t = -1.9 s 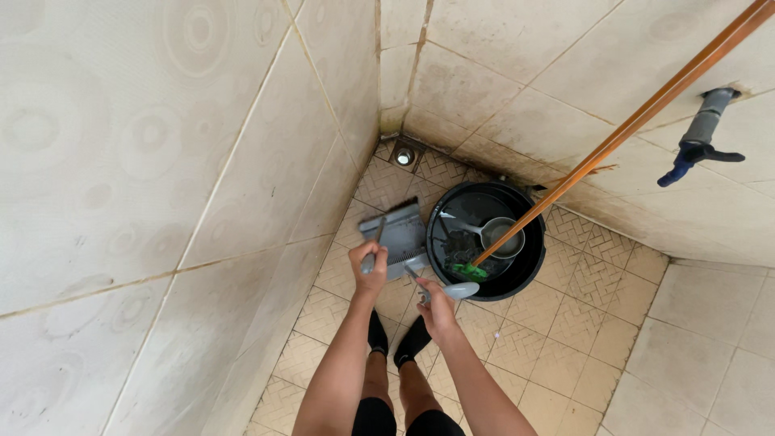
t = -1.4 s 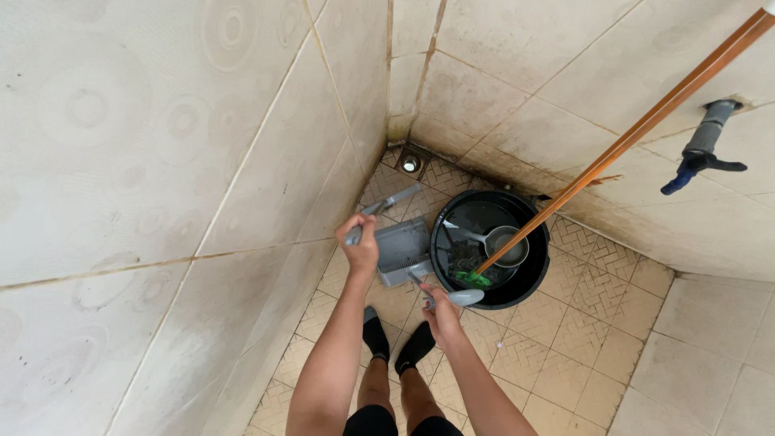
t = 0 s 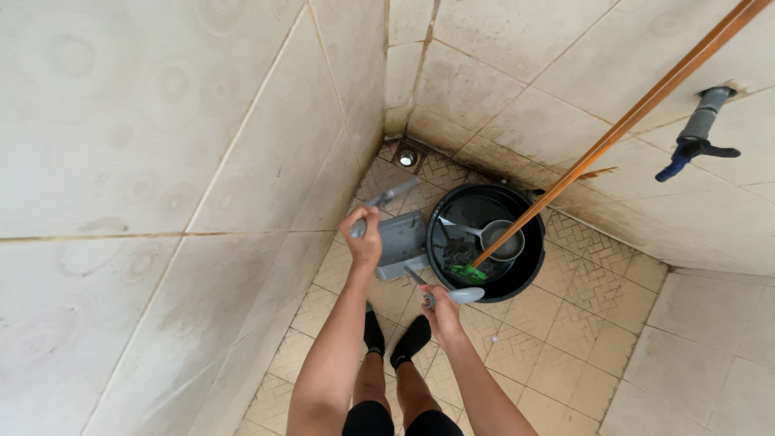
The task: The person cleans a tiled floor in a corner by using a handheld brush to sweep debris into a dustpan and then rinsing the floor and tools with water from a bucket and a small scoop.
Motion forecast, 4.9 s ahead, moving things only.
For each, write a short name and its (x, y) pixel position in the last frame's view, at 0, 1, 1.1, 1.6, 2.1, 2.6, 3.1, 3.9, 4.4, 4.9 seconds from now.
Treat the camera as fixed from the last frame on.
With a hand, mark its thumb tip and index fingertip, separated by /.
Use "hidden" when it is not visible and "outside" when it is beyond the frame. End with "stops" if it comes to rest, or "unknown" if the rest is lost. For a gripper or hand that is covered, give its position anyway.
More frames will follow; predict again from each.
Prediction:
grey long-handled broom: (373, 207) (371, 230) (371, 219) (371, 227) (365, 273) (348, 281) (328, 320) (327, 394) outside outside
grey long-handled dustpan: (401, 246) (400, 242) (400, 242) (400, 242) (404, 250) (401, 253) (389, 282) (399, 337) (438, 394) outside
left hand: (375, 208)/(373, 222) (375, 237)/(366, 252) (372, 229)/(363, 244) (375, 246)/(367, 258) (347, 284)/(348, 298) (337, 291)/(339, 306) (311, 328)/(312, 343) (314, 386)/(308, 409) outside outside
right hand: (431, 287)/(424, 288) (432, 284)/(421, 284) (431, 284)/(421, 284) (432, 284)/(422, 285) (433, 290)/(423, 290) (431, 312)/(427, 313) (425, 327)/(421, 330) (445, 388)/(439, 387) outside outside

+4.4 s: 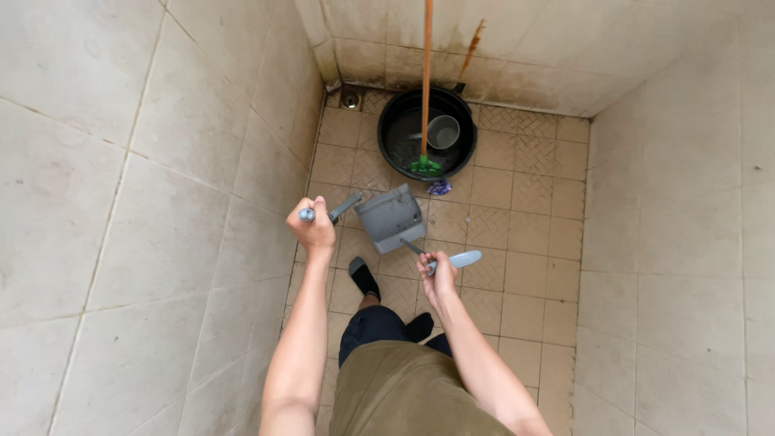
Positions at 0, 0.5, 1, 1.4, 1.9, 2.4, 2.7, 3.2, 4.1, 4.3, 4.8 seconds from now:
grey long-handled broom: (331, 216) (407, 232) (424, 202) (393, 177) (324, 178) (284, 177) (290, 182) (276, 182) (287, 178) (281, 185) (283, 197)
grey long-handled dustpan: (392, 220) (447, 237) (451, 231) (424, 215) (380, 190) (364, 175) (364, 181) (362, 182) (367, 181) (365, 183) (361, 183)
left hand: (319, 200)/(318, 219) (380, 202)/(378, 220) (417, 192)/(409, 210) (386, 178)/(382, 199) (316, 173)/(317, 192) (285, 182)/(289, 197) (291, 184)/(293, 196) (279, 186)/(281, 190) (286, 193)/(283, 196) (281, 195)/(282, 202) (287, 213)/(279, 215)
right hand: (436, 254)/(432, 256) (474, 269)/(469, 269) (475, 254)/(471, 255) (452, 236)/(449, 237) (413, 212)/(412, 213) (399, 196)/(400, 197) (401, 195)/(402, 197) (410, 194)/(409, 196) (416, 198)/(415, 199) (418, 200)/(415, 202) (415, 193)/(411, 196)

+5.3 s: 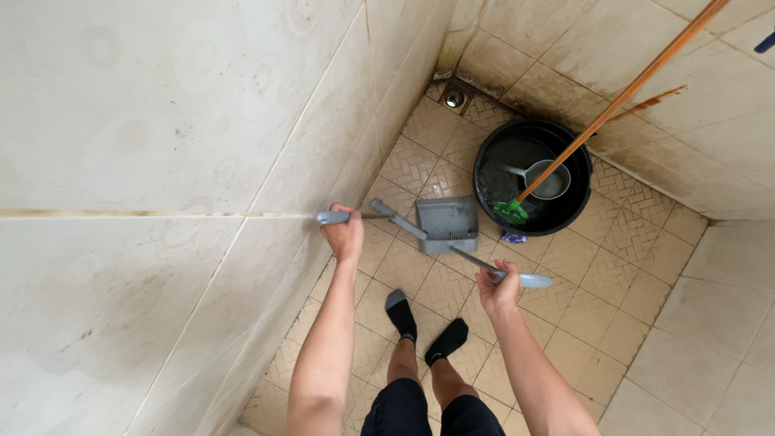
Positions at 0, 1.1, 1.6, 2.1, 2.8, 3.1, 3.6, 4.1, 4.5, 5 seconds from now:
grey long-handled broom: (368, 217) (364, 217) (360, 212) (324, 218) stops
left hand: (356, 212)/(351, 212) (360, 199)/(355, 199) (365, 211)/(342, 206) (402, 231)/(387, 227) (497, 222)/(487, 214) (540, 223)/(534, 216) (555, 220)/(550, 214) (535, 205)/(529, 194) (513, 198)/(508, 178) (506, 198)/(501, 181)
right hand: (507, 262)/(498, 262) (505, 267)/(496, 267) (502, 263)/(493, 264) (498, 259)/(489, 262) (556, 268)/(548, 264) (588, 267)/(580, 263) (610, 243)/(600, 240) (575, 219)/(572, 215) (548, 199)/(563, 191) (554, 195)/(559, 186)

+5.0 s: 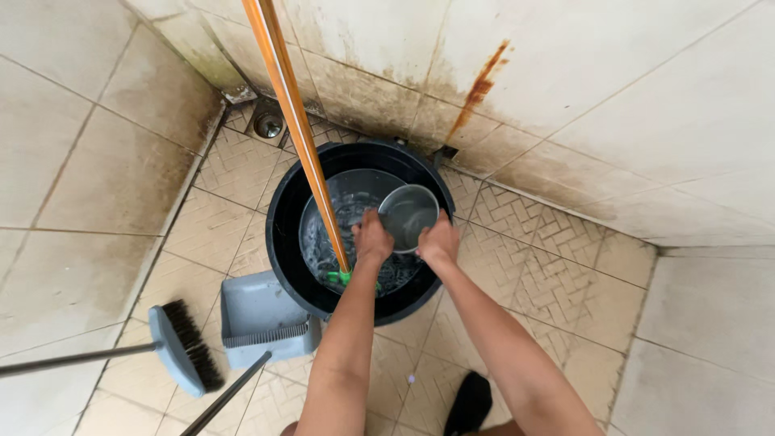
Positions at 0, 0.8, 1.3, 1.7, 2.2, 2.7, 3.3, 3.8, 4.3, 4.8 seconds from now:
grey long-handled dustpan: (268, 321) (268, 321) (268, 321) (268, 321) (255, 265) (221, 205) (231, 194) (182, 183) (167, 182) (160, 182)
grey plastic water scoop: (408, 218) (437, 223) (200, 284) (175, 287) (159, 279) (131, 226) (145, 215) (150, 163) (133, 142) (114, 153)
left hand: (383, 234)/(373, 211) (379, 248)/(363, 240) (133, 331)/(142, 319) (148, 334)/(150, 341) (145, 326)/(148, 334) (143, 265)/(134, 274) (149, 252)/(134, 259) (150, 216)/(142, 214) (139, 203)/(120, 199) (125, 224)/(101, 222)
right hand: (429, 228)/(439, 211) (490, 215)/(474, 196) (372, 309)/(365, 308) (294, 348)/(294, 348) (266, 313)/(266, 309) (246, 246)/(244, 247) (238, 242)/(245, 238) (171, 178)/(190, 182) (165, 165)/(185, 168) (161, 196)/(176, 194)

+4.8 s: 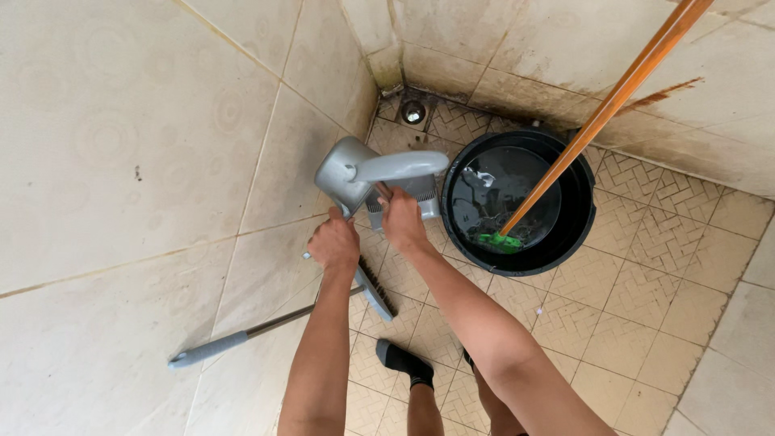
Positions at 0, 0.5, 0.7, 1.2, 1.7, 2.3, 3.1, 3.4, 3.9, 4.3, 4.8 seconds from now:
grey long-handled dustpan: (408, 199) (399, 208) (401, 217) (418, 243) (410, 251) stops
grey plastic water scoop: (346, 171) (344, 195) (343, 212) (369, 238) (425, 241) (470, 227) (489, 188) (488, 189) (479, 204) (486, 204) (486, 204)
left hand: (352, 221)/(337, 221) (350, 239)/(334, 242) (354, 254)/(336, 259) (374, 273)/(363, 279) (409, 280)/(401, 269) (452, 271)/(452, 256) (412, 278)/(415, 270) (412, 276)/(417, 271) (413, 283)/(418, 276) (378, 295)/(382, 287) (303, 294)/(266, 295)
right hand: (383, 201)/(389, 198) (393, 219)/(401, 216) (402, 246)/(406, 238) (425, 285)/(429, 273) (443, 304)/(441, 286) (462, 254)/(457, 258) (488, 233)/(484, 228) (490, 234)/(486, 230) (478, 246)/(476, 230) (450, 331)/(444, 295) (433, 297)/(436, 294)

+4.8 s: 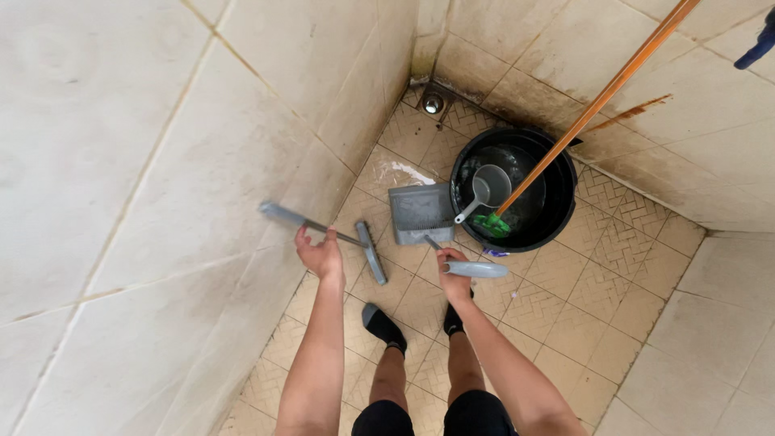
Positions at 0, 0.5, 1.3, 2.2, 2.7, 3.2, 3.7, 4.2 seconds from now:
grey long-handled broom: (327, 230) (348, 244) (335, 255) (376, 265) (444, 303) (546, 350) (639, 366) (633, 330)
grey long-handled dustpan: (421, 216) (409, 226) (397, 225) (431, 255) (468, 300) (533, 346) (563, 363) (589, 345)
left hand: (332, 228)/(297, 226) (353, 200)/(351, 205) (343, 221)/(339, 242) (402, 255)/(388, 268) (458, 287)/(444, 298) (527, 335)/(521, 345) (610, 354)/(597, 354) (578, 309)/(578, 305)
right hand: (438, 249)/(440, 248) (428, 245)/(432, 246) (467, 185)/(463, 189) (468, 281)/(471, 287) (517, 341)/(515, 346) (577, 405)/(572, 415) (602, 431)/outside (628, 412)/(620, 417)

